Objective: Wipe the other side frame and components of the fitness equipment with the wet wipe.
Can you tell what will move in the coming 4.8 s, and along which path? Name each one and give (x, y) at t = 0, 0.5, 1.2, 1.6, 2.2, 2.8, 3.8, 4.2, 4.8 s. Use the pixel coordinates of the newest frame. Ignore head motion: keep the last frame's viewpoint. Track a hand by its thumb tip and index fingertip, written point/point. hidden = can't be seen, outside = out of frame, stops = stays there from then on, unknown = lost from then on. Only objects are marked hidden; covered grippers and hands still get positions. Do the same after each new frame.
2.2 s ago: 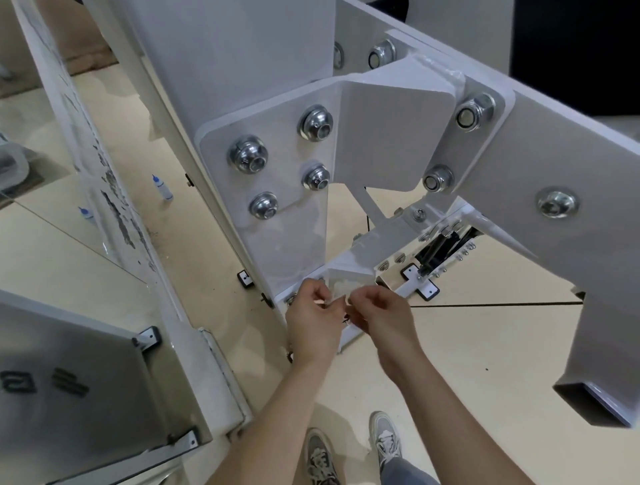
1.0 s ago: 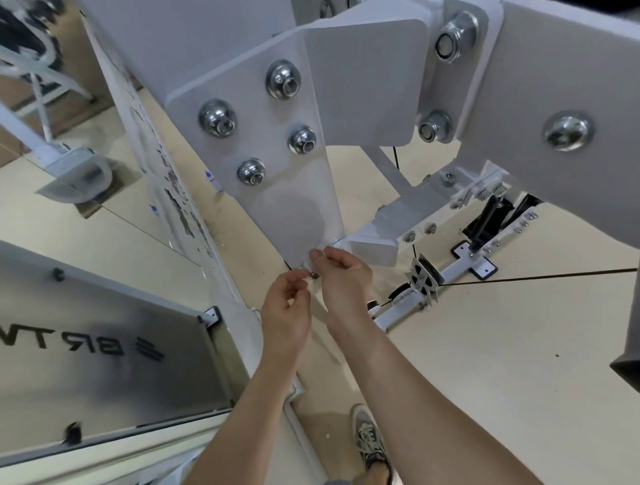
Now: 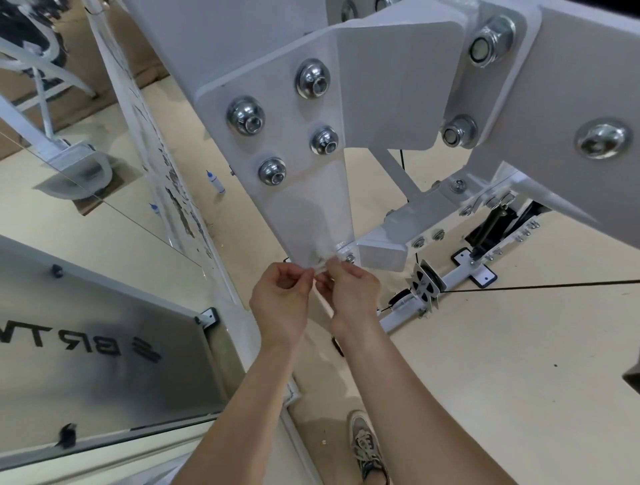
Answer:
white wet wipe: (320, 265) (331, 259) (345, 278) (361, 258) (376, 233) (397, 221) (420, 250) (409, 250) (455, 224)
left hand: (308, 271)/(304, 274) (318, 284)/(329, 265) (304, 317)/(323, 282) (328, 311)/(347, 277) (335, 303)/(361, 274) (341, 300)/(368, 287) (365, 304)/(390, 289) (381, 277)/(400, 249) (383, 280)/(407, 228)
right hand: (323, 265)/(317, 274) (335, 267)/(330, 255) (337, 286)/(329, 286) (359, 269)/(358, 263) (394, 256)/(389, 231) (396, 277)/(405, 226) (393, 278)/(411, 241) (412, 250)/(412, 251) (461, 228)/(453, 220)

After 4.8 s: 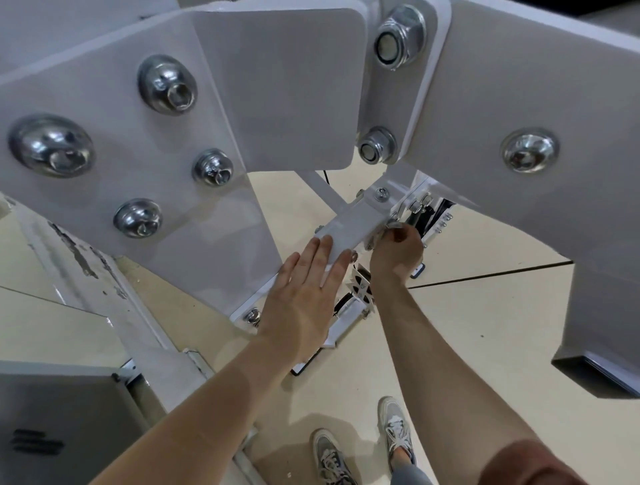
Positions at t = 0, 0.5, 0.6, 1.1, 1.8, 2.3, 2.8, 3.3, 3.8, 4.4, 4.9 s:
white wet wipe: (385, 232) (364, 252) (355, 269) (292, 289) (237, 302) (258, 309) (270, 317) (270, 335) (285, 329) (280, 326) (302, 308)
left hand: (323, 305)/(339, 246) (323, 303)/(342, 244) (319, 306)/(340, 247) (245, 352)/(264, 332) (231, 360)/(224, 309) (252, 356)/(254, 313) (269, 328)/(267, 333) (272, 344)/(268, 358) (254, 336)/(258, 348) (261, 347)/(266, 333) (254, 353)/(256, 348)
right hand: (391, 235)/(383, 228) (360, 258)/(352, 268) (352, 274)/(343, 282) (304, 287)/(312, 313) (251, 289)/(257, 307) (262, 310)/(276, 321) (282, 321)/(275, 318) (272, 331)/(275, 325) (301, 303)/(305, 310) (286, 323)/(293, 289) (251, 332)/(281, 302)

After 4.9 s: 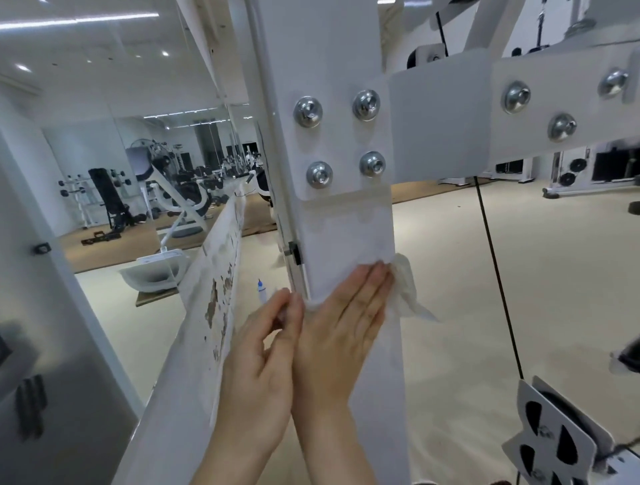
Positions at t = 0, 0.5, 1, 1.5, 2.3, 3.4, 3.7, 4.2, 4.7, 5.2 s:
white wet wipe: (398, 285) (416, 344) outside outside outside outside outside outside (331, 354) (267, 125)
left hand: (288, 309)/(294, 284) (304, 363)/(310, 320) outside outside outside outside outside outside (340, 362)/(314, 337) (276, 120)/(306, 150)
right hand: (301, 282)/(365, 261) (316, 336)/(398, 326) outside outside outside outside outside outside (341, 375)/(338, 367) (289, 149)/(252, 165)

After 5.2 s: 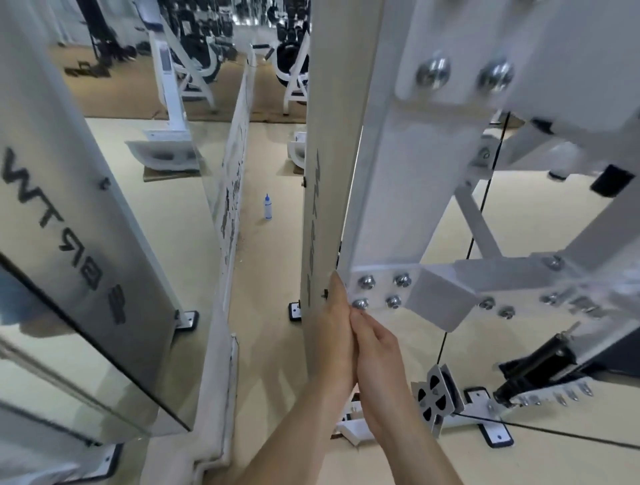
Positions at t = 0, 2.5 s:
white wet wipe: (341, 278) outside
left hand: (347, 276)/(360, 315) outside

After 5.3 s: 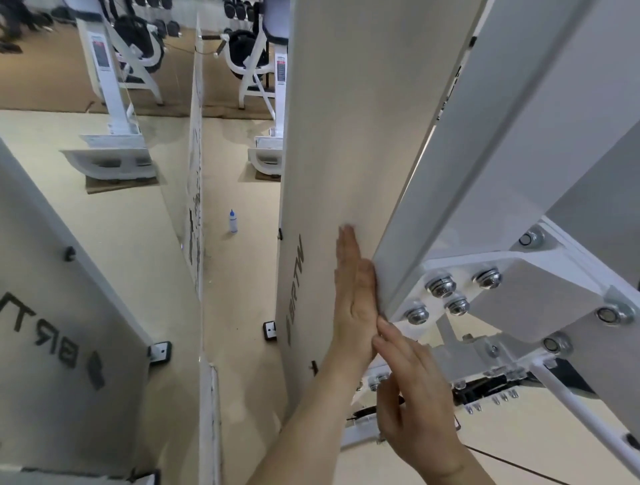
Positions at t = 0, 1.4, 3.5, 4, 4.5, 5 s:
white wet wipe: hidden (298, 320) hidden hidden (288, 394) (292, 422)
left hand: (363, 258)/(355, 224) (305, 325)/(308, 309) unknown
right hand: (398, 364)/(371, 330) (335, 387)/(334, 369) unknown

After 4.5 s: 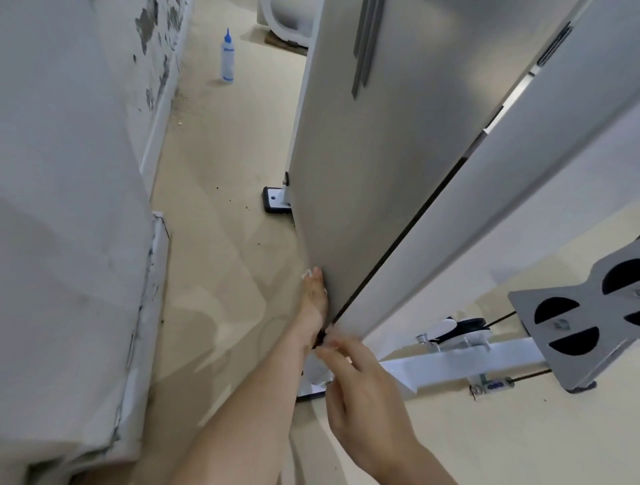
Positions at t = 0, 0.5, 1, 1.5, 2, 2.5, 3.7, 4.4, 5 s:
white wet wipe: (311, 276) (331, 309) (311, 361) (308, 376) (387, 390) (447, 414) (440, 380) (421, 377) (441, 362)
left hand: (316, 262)/(318, 275) (347, 336)/(328, 308) (310, 371)/(315, 347) (307, 396)/(312, 371) (376, 407)/(361, 405) (433, 400)/(423, 435) (395, 436)/(416, 390) (371, 424)/(387, 380) (415, 413)/(439, 375)
right hand: (342, 383)/(312, 347) (366, 410)/(351, 401) (329, 401)/(326, 376) (346, 447)/(334, 429) (395, 396)/(398, 402) (477, 394)/(481, 401) (454, 392)/(458, 376) (427, 388)/(429, 374) (444, 366)/(452, 352)

